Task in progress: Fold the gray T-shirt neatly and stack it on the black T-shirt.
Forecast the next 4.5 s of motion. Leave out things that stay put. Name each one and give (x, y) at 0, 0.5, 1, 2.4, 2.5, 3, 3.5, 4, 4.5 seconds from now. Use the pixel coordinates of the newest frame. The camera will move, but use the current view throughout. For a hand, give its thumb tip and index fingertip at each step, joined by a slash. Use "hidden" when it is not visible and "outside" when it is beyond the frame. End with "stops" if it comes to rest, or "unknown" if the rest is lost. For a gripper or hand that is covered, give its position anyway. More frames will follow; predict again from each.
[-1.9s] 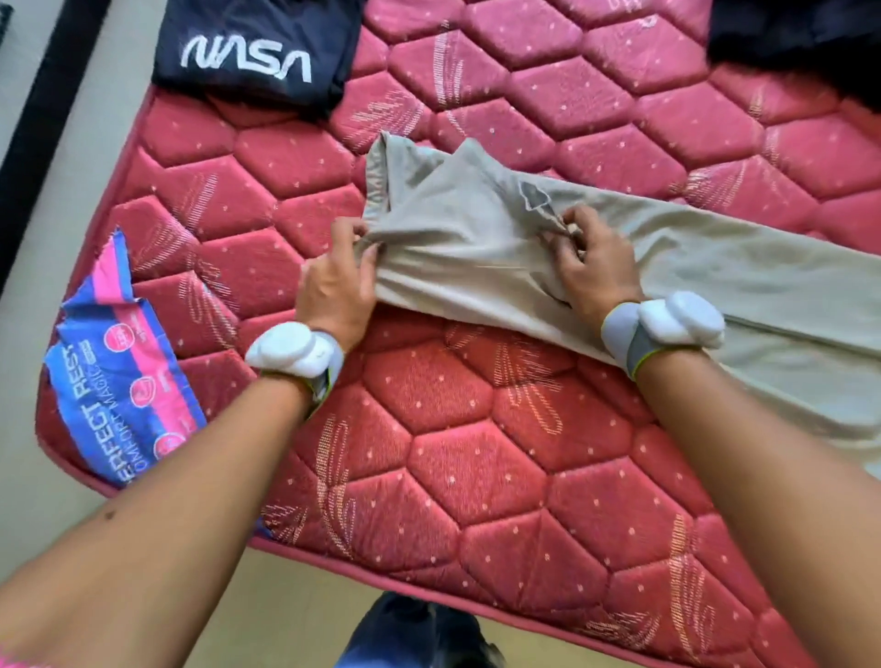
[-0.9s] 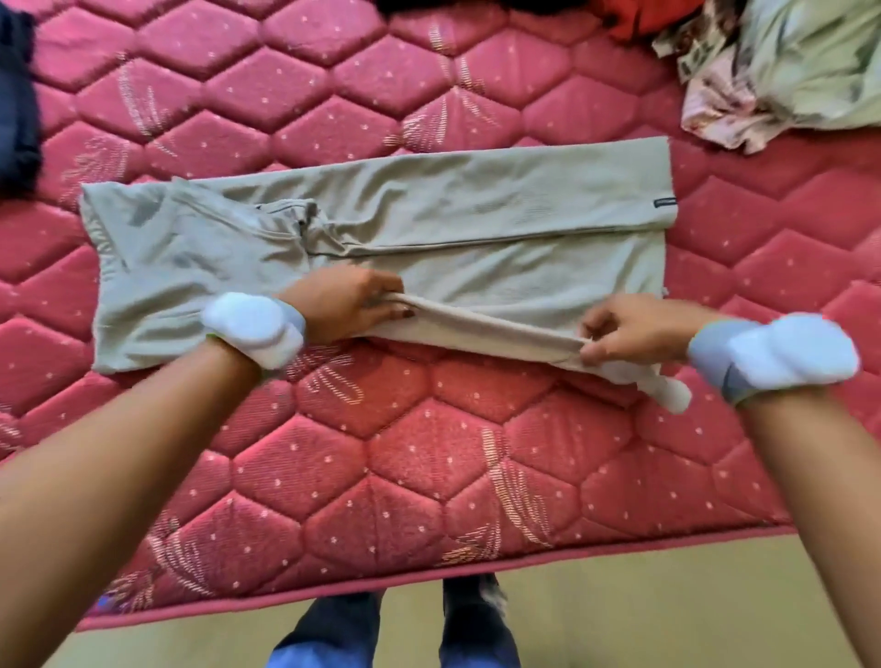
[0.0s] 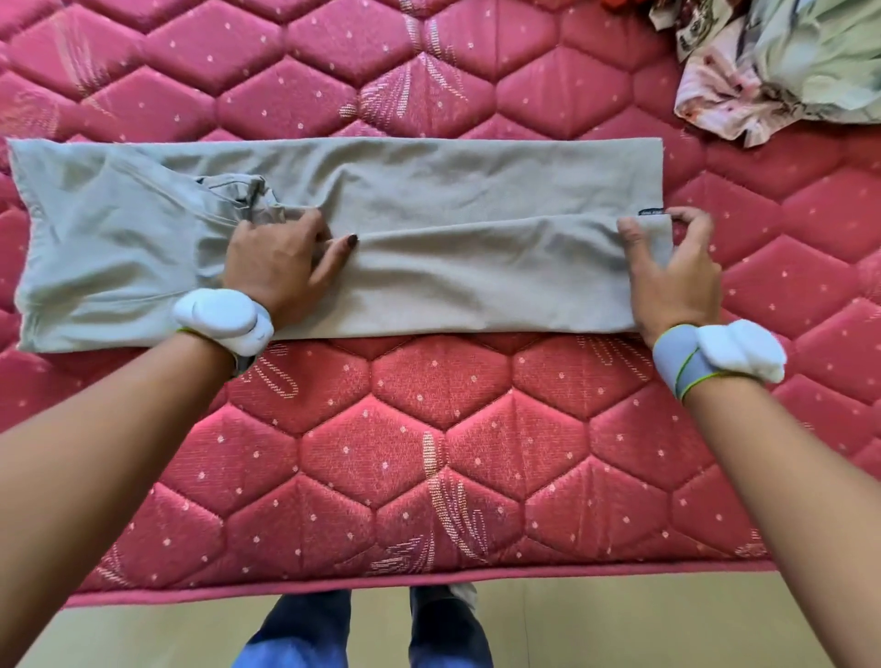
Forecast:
gray buttoned T-shirt: (372, 237) (358, 240) (382, 242) (279, 224) (265, 226) (271, 228) (268, 223) (295, 231) (325, 231)
left hand: (352, 235)/(319, 239) (329, 243)/(302, 232) (79, 233)/(39, 228) (18, 260)/(19, 263) (23, 285)/(39, 290) (23, 317)/(33, 336) (82, 286)/(68, 273) (48, 267)/(20, 224) (168, 284)/(138, 230)
right hand: (632, 216)/(667, 216) (657, 257)/(692, 223) (265, 251)/(272, 243) (199, 296)/(204, 276) (157, 295)/(166, 271) (130, 260)/(166, 246) (183, 220)/(188, 210) (222, 241)/(215, 218) (182, 281)/(191, 222)

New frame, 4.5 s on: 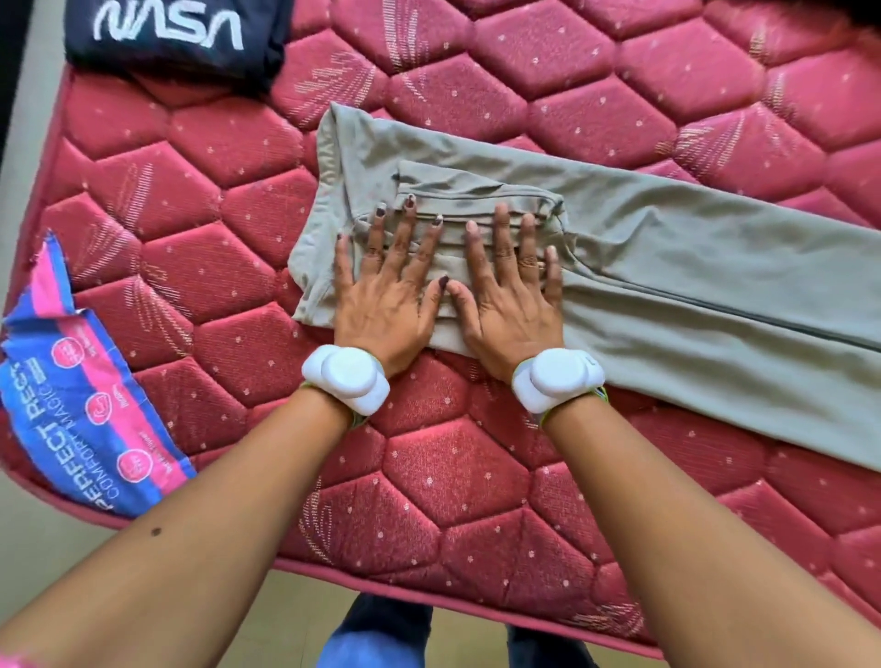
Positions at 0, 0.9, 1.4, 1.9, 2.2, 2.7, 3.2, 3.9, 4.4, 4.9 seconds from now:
gray buttoned T-shirt: (633, 275) (599, 278) (627, 284) (573, 276) (579, 267) (427, 242) (406, 218) (379, 133) (402, 264) (405, 270)
left hand: (438, 282)/(424, 221) (838, 371)/(816, 308) (795, 251)/(803, 264) (568, 251)/(571, 215) (583, 283)/(574, 225) (392, 111)/(487, 137) (317, 216)/(310, 170) (361, 134)/(386, 146) (259, 225)/(289, 226) (334, 278)/(334, 298)
right hand: (457, 284)/(476, 225) outside (868, 261)/outside (687, 284)/(680, 262) (688, 277)/(733, 274) (467, 146)/(468, 102) (426, 229)/(461, 173) (361, 150)/(329, 74) (420, 394)/(389, 343) (438, 222)/(480, 217)

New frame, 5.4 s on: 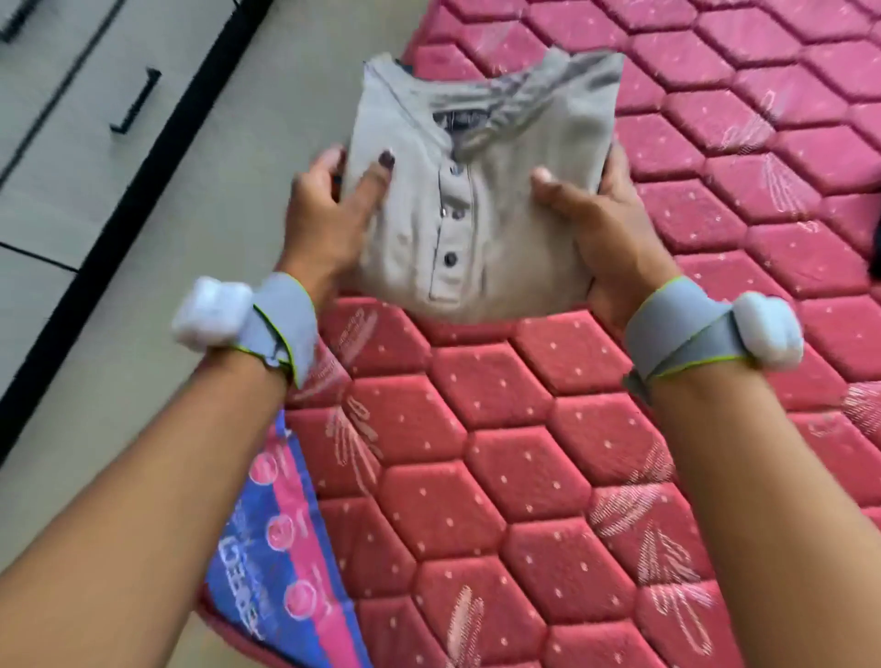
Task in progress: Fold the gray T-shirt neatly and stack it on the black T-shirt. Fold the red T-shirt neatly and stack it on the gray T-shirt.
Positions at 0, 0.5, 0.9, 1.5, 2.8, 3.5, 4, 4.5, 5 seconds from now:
gray buttoned T-shirt: (475, 193) (436, 156) (425, 165) stops
red T-shirt: outside outside outside outside (801, 411) (717, 403) (759, 420) (862, 432) outside
left hand: (392, 152)/(388, 158) (345, 166)/(331, 174) (389, 196)/(361, 155) outside outside (832, 498)/(803, 428) outside/(873, 519) outside unknown
right hand: (530, 179)/(555, 148) (476, 184)/(512, 164) (551, 221)/(579, 202) outside outside outside outside unknown

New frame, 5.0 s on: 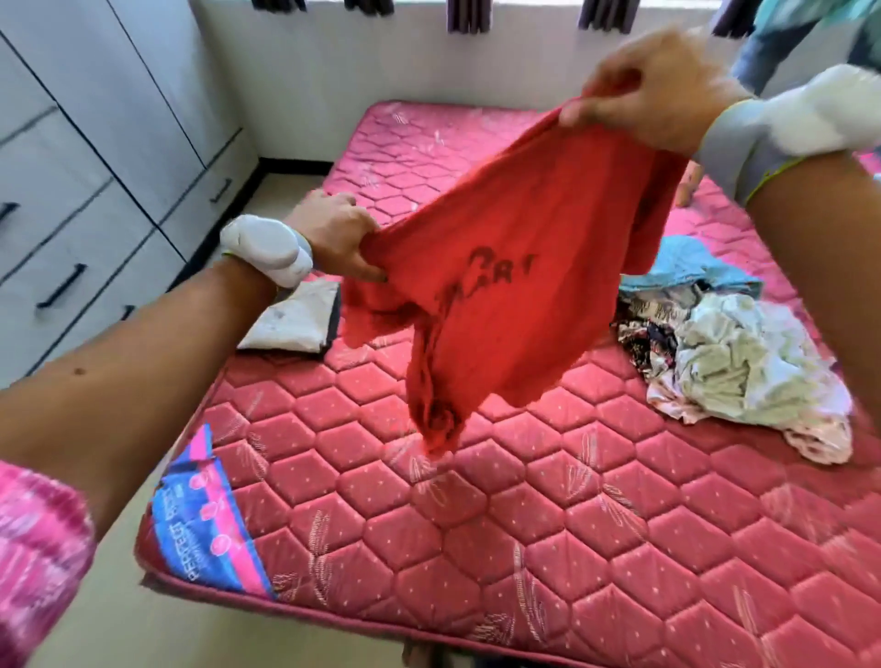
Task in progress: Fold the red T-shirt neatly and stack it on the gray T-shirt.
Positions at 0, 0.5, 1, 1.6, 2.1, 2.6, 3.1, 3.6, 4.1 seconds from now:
red T-shirt: (516, 275) (492, 191) (459, 218) (420, 341) (472, 361) (436, 247) (494, 399) (498, 428) (496, 434)
left hand: (386, 277)/(366, 248) (260, 81)/(256, 58) (333, 13)/(337, 75) (310, 193)/(322, 195) (226, 282)/(228, 276) (201, 192)/(206, 197) (357, 508)/(374, 492) (343, 528)/(335, 501) (599, 565)/(591, 520)
right hand: (552, 105)/(575, 97) outside (513, 79)/(526, 10) (493, 324)/(484, 328) (576, 281)/(575, 281) (627, 207)/(626, 186) (600, 496)/(582, 476) (583, 527)/(573, 514) (614, 495)/(645, 480)

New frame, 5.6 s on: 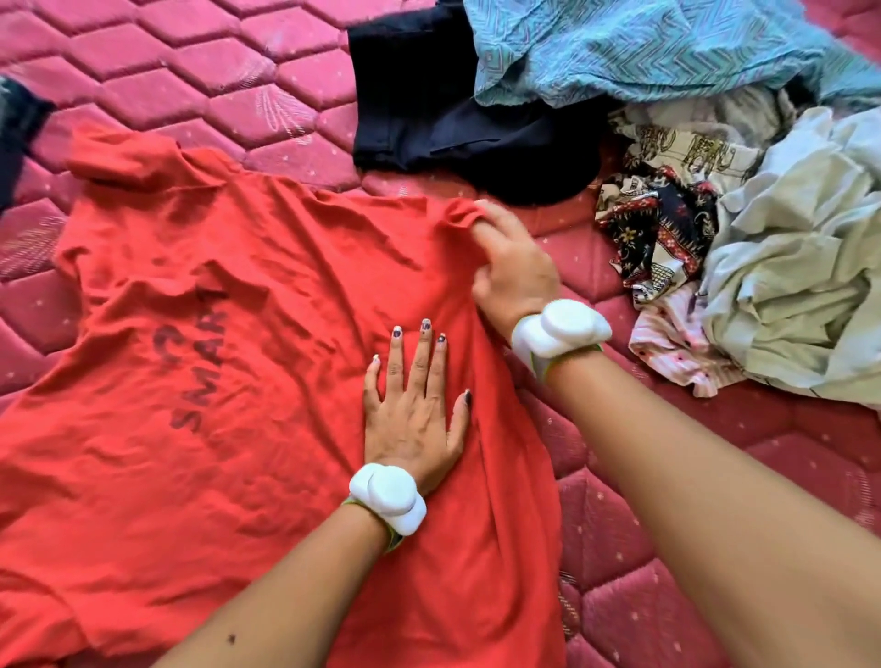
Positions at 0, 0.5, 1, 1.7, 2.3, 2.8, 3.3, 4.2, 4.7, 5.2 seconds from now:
red T-shirt: (296, 399) (298, 406) (298, 423) (258, 455) (242, 460) (207, 443) (259, 398) (304, 382) (299, 379) (306, 365)
left hand: (463, 395)/(438, 340) (484, 447)/(489, 398) (518, 581)/(527, 522) outside outside outside outside (233, 470)/(234, 446) (340, 453)/(314, 442) (346, 461)/(326, 415)
right hand: (492, 269)/(469, 220) (517, 345)/(542, 373) (588, 466)/(616, 438) outside/(162, 648) outside/(56, 625) (12, 542)/(14, 536) (179, 418)/(214, 410) (436, 591)/(446, 545) (553, 455)/(563, 461) (577, 416)/(592, 442)

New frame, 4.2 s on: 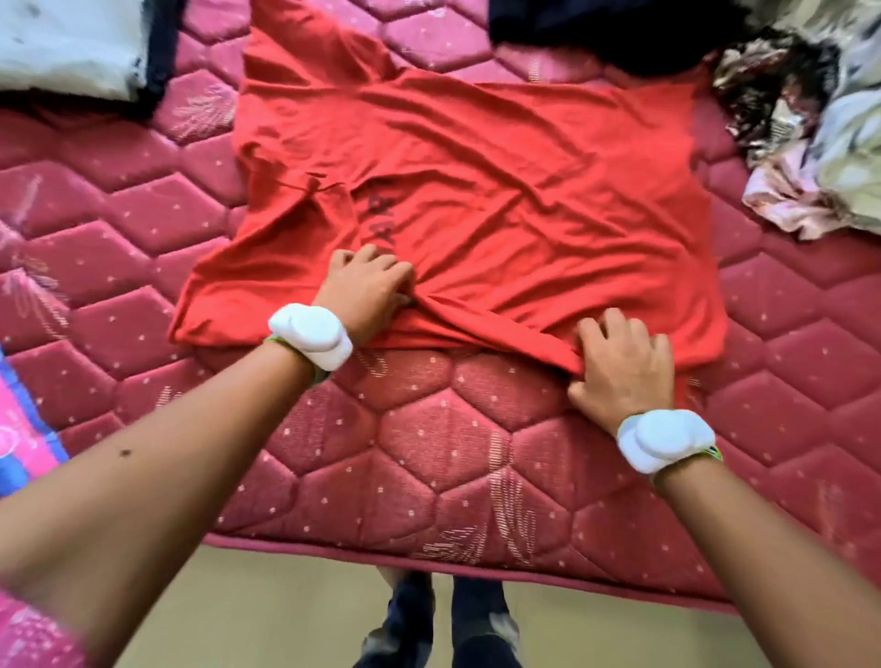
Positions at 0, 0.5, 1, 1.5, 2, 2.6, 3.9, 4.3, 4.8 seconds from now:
red T-shirt: (475, 220) (478, 212) (489, 197) (495, 210) (485, 206) (506, 209) (506, 250) stops
left hand: (409, 302)/(405, 284) (512, 276)/(481, 274) (516, 284)/(491, 252) (567, 333)/(550, 327) (625, 341)/(602, 316) (697, 318)/(667, 303) (701, 442)/(656, 409) (645, 336)/(629, 338) (746, 430)/(733, 402)
right hand: (589, 390)/(596, 355) (691, 277)/(697, 284) (716, 240)/(716, 274) (778, 266)/(787, 268) (688, 323)/(697, 331) (671, 334)/(684, 314) (658, 371)/(675, 364) (676, 368)/(692, 361) (720, 337)/(720, 361)

